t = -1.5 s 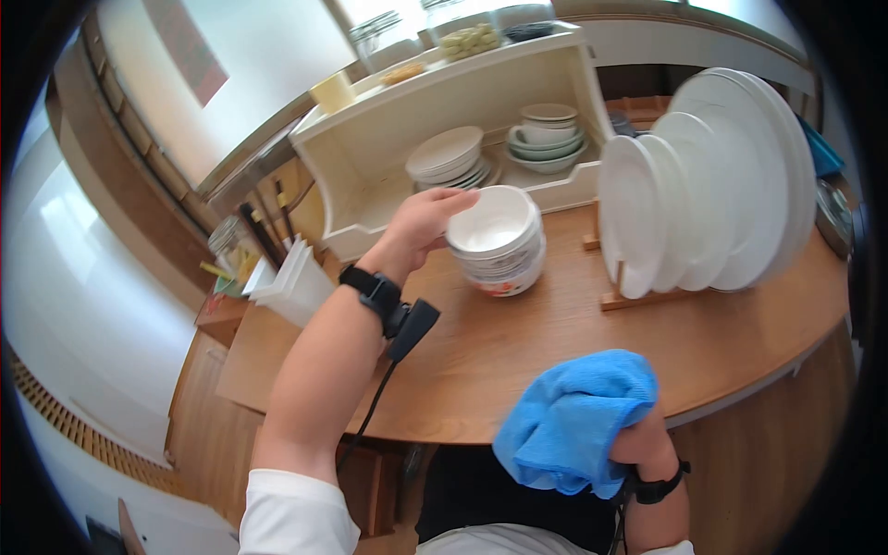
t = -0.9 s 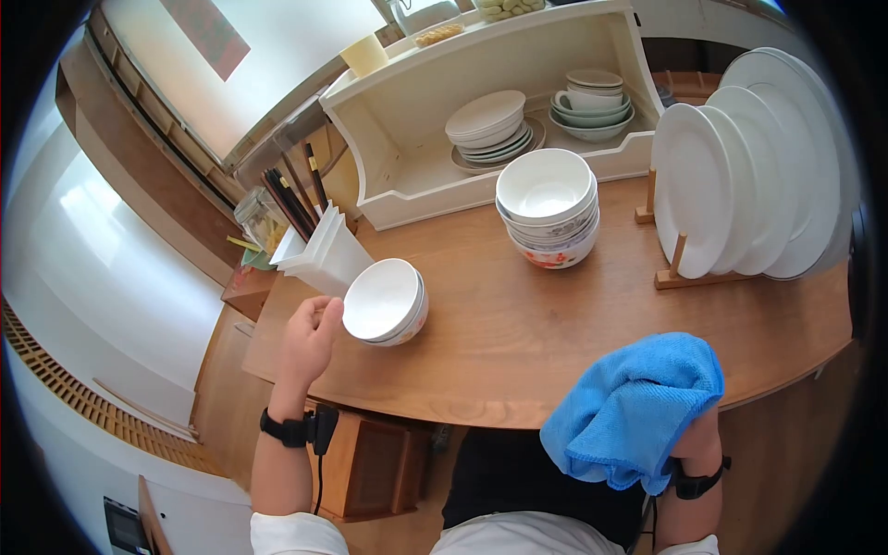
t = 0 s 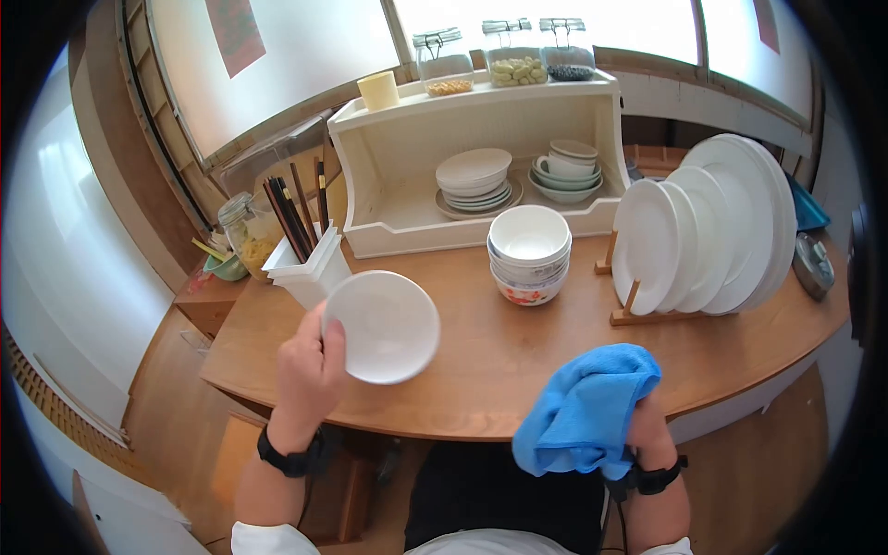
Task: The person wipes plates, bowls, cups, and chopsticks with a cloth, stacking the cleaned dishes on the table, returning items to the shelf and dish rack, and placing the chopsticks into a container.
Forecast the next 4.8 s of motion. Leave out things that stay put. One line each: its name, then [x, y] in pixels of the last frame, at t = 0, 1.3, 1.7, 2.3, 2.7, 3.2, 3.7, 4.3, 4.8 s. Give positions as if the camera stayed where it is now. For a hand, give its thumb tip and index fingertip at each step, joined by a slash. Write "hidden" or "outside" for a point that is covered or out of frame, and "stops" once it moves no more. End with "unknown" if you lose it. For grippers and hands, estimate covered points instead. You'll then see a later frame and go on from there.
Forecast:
blue cloth: [587, 411] [447, 448] [536, 415] [498, 428] [575, 413] [577, 400] [539, 459] [530, 427] [541, 437]
white bowl with gray pattern: [380, 327] [548, 492] [507, 492] [514, 498] [486, 495] [496, 471] [474, 436] [469, 443] [487, 453]
left hand: [341, 325]/[342, 303] [519, 520]/[515, 506] [511, 522]/[493, 485] [491, 552]/[482, 496] [480, 524]/[453, 485] [491, 511]/[467, 459] [469, 493]/[465, 387] [501, 521]/[449, 411] [518, 518]/[481, 428]
right hand: [590, 402]/[591, 374] [495, 428]/[498, 391] [499, 425]/[501, 391] [480, 423]/[481, 393] [499, 419]/[500, 392] [515, 422]/[515, 400] [524, 435]/[520, 406] [464, 489]/[450, 431] [482, 477]/[466, 426]

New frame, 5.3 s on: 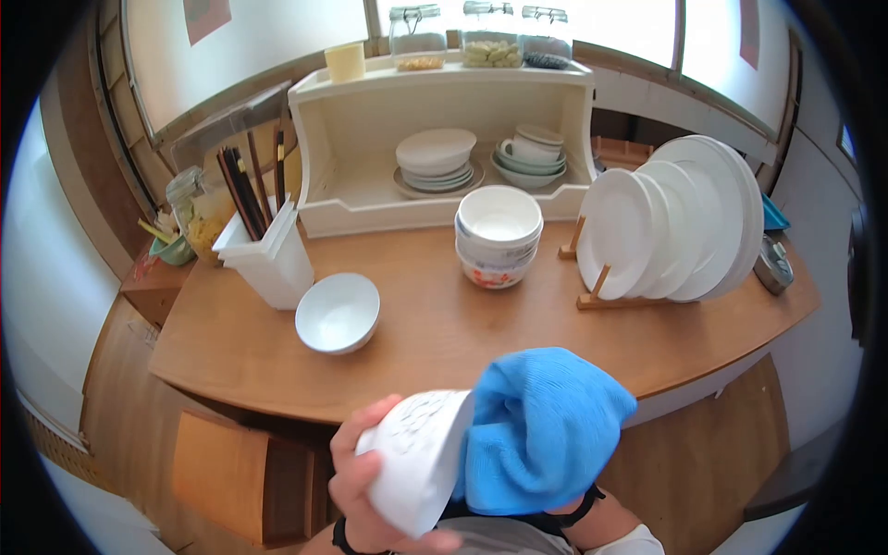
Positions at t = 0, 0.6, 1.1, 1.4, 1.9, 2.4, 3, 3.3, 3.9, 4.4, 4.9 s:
blue cloth: [541, 427] [557, 399] [587, 360] [606, 349] [599, 351] [602, 352] [593, 357] [590, 362] [556, 365] [517, 383] [425, 447]
white bowl with gray pattern: [416, 458] [524, 450] [527, 416] [455, 224] [503, 191] [500, 204] stops
white bowl with orange pattern: [337, 314] [337, 314] [337, 314] [337, 314] [337, 314] [337, 314] [337, 314] [337, 314] [377, 341] [427, 419] [414, 452]
left hand: [465, 543]/[373, 460] [480, 498]/[484, 449] [484, 427]/[478, 387] [413, 197]/[409, 181] [479, 172]/[476, 180] [479, 189]/[472, 195] [367, 270]/[355, 267] [309, 321]/[296, 304] [350, 352]/[364, 325] [384, 464]/[399, 373] [445, 495]/[394, 420]
right hand: [465, 438]/[477, 393] [507, 446]/[518, 404] [527, 412]/[547, 362] [604, 358]/[610, 336] [594, 368]/[618, 333] [590, 378]/[621, 339] [592, 390]/[625, 360] [593, 398]/[622, 370] [523, 399]/[539, 338] [475, 426]/[493, 372] [444, 487]/[435, 456]

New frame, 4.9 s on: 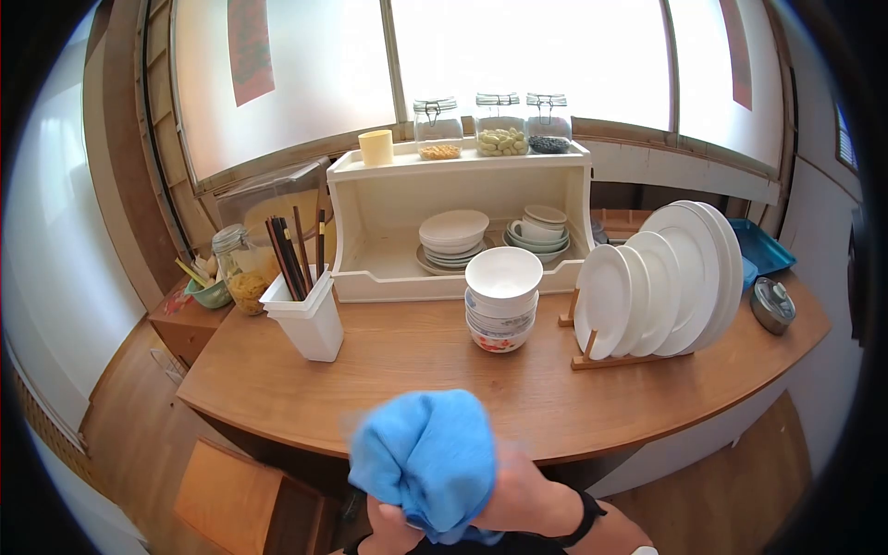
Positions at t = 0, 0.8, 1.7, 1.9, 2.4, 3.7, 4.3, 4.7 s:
blue cloth: [423, 461] [453, 487] [503, 506] [484, 459] [510, 446] [554, 448] [543, 448] [541, 403]
white bowl with orange pattern: [418, 475] [383, 527] [446, 487] [434, 464] [443, 492] [486, 502] [498, 247] [511, 261]
left hand: [438, 509]/[403, 449] [402, 538]/[402, 457] [474, 543]/[430, 462] [437, 479]/[440, 420] outside/[406, 477] [477, 525]/[443, 489] [446, 234]/[440, 237] [474, 248]/[458, 252]
right hand: [435, 496]/[430, 467] [443, 532]/[431, 506] [447, 500]/[432, 473] [449, 483]/[439, 462] [462, 470]/[465, 435] [489, 489]/[499, 450] [541, 455]/[557, 446] [558, 404]/[567, 398]

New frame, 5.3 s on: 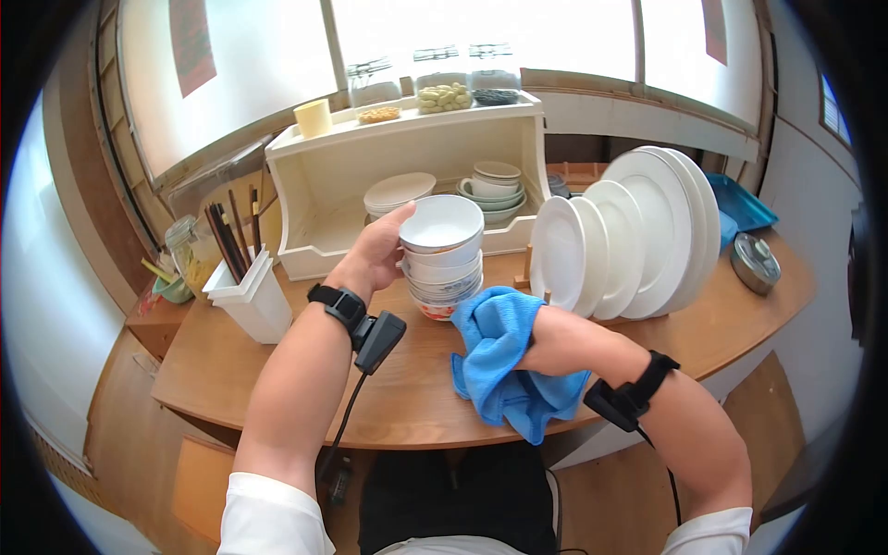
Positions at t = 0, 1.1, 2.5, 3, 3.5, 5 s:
blue cloth: [502, 358] [414, 337] stops
white bowl with gray pattern: [444, 257] [426, 253] [326, 200] [327, 209] [324, 204] [321, 198]
white bowl with orange pattern: [441, 225] [418, 222] [322, 179] [321, 190] [318, 185] [317, 183]
stack of patterned white bowls: [444, 289] [436, 286] [335, 221] [336, 231] [339, 224] [327, 222]
left hand: [411, 206]/[425, 219] [367, 218]/[411, 240] [284, 190]/[312, 193] [288, 206]/[309, 211] [297, 204]/[309, 209] [361, 219]/[363, 218]
right hand: [493, 364]/[490, 340] [436, 194]/[438, 228] [332, 163]/[330, 190] [329, 171]/[332, 195] [326, 171]/[336, 192] [499, 169]/[522, 193]

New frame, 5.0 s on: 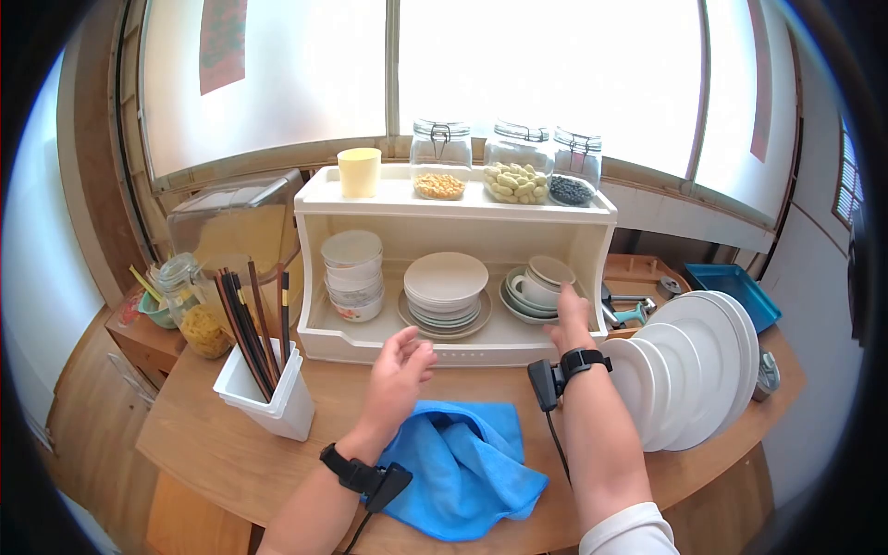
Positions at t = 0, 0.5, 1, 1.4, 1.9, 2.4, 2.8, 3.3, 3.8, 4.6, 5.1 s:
two stacked white cups: [545, 280] [546, 280] [543, 282] [542, 282] [504, 301] [365, 467] [353, 473] [387, 411] [385, 403] [368, 409] [312, 495]
mint green bowl: [530, 298] [535, 303] [536, 306] [535, 309] [489, 345] [351, 527] [349, 528] [384, 465] [390, 470] stops
stacked green and pale bowls: [524, 311] [531, 317] [534, 322] [533, 326] [492, 348] [361, 492] [343, 500] [376, 442] [396, 446] stops
left hand: [427, 343]/[421, 330] [530, 277]/[512, 292] [515, 291]/[507, 281] [508, 295]/[505, 286] [460, 327]/[460, 316] [316, 498]/[321, 463] [311, 506]/[315, 471] [344, 438]/[349, 408] [345, 426]/[338, 407] [329, 453]/[319, 436] [288, 525]/[278, 511]
right hand: [562, 279]/[574, 301] [571, 267]/[576, 284] [569, 260]/[570, 275] [567, 259]/[568, 276] [541, 278]/[524, 298] [386, 490]/[384, 464] [371, 491]/[376, 465] [415, 436]/[415, 409] [449, 478]/[461, 435] [380, 469]/[412, 389] [338, 541]/[338, 479]

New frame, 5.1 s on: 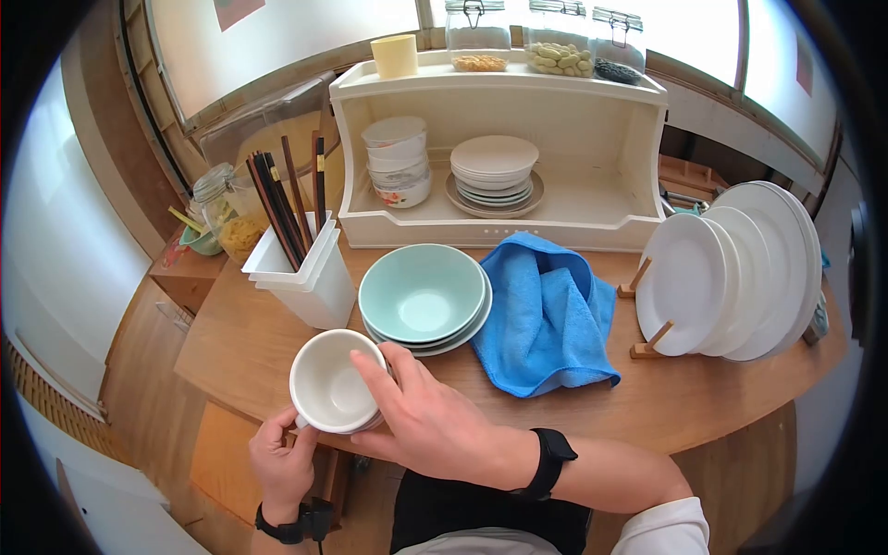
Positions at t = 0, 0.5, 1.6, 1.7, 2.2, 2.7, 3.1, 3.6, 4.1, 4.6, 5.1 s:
blue cloth: [544, 314] [544, 314] [569, 313] [575, 309] [595, 315] [601, 295] [574, 317] [574, 342] [540, 452] [619, 396] [667, 408]
mint green bowl: [422, 293] [422, 293] [443, 295] [449, 296] [447, 290] [498, 264] [508, 349] [510, 387] [499, 398] [467, 436] [568, 465]
left hand: [313, 425]/[303, 409] [321, 416]/[312, 400] [411, 285]/[392, 271] [419, 285]/[401, 272] [415, 256]/[399, 244] [443, 254]/[429, 244] [533, 401]/[472, 330] [532, 451]/[467, 344] [532, 487]/[442, 380] [466, 523]/[406, 419] [549, 529]/[535, 454]
right hand: [362, 436]/[366, 351] [467, 375]/[471, 304] [601, 308]/[596, 289] [610, 305]/[605, 287] [637, 309]/[629, 288] [613, 305]/[618, 239] [584, 323]/[576, 271] [555, 392]/[541, 357] [531, 430]/[506, 378] [615, 431]/[694, 357] [693, 415]/[693, 349]

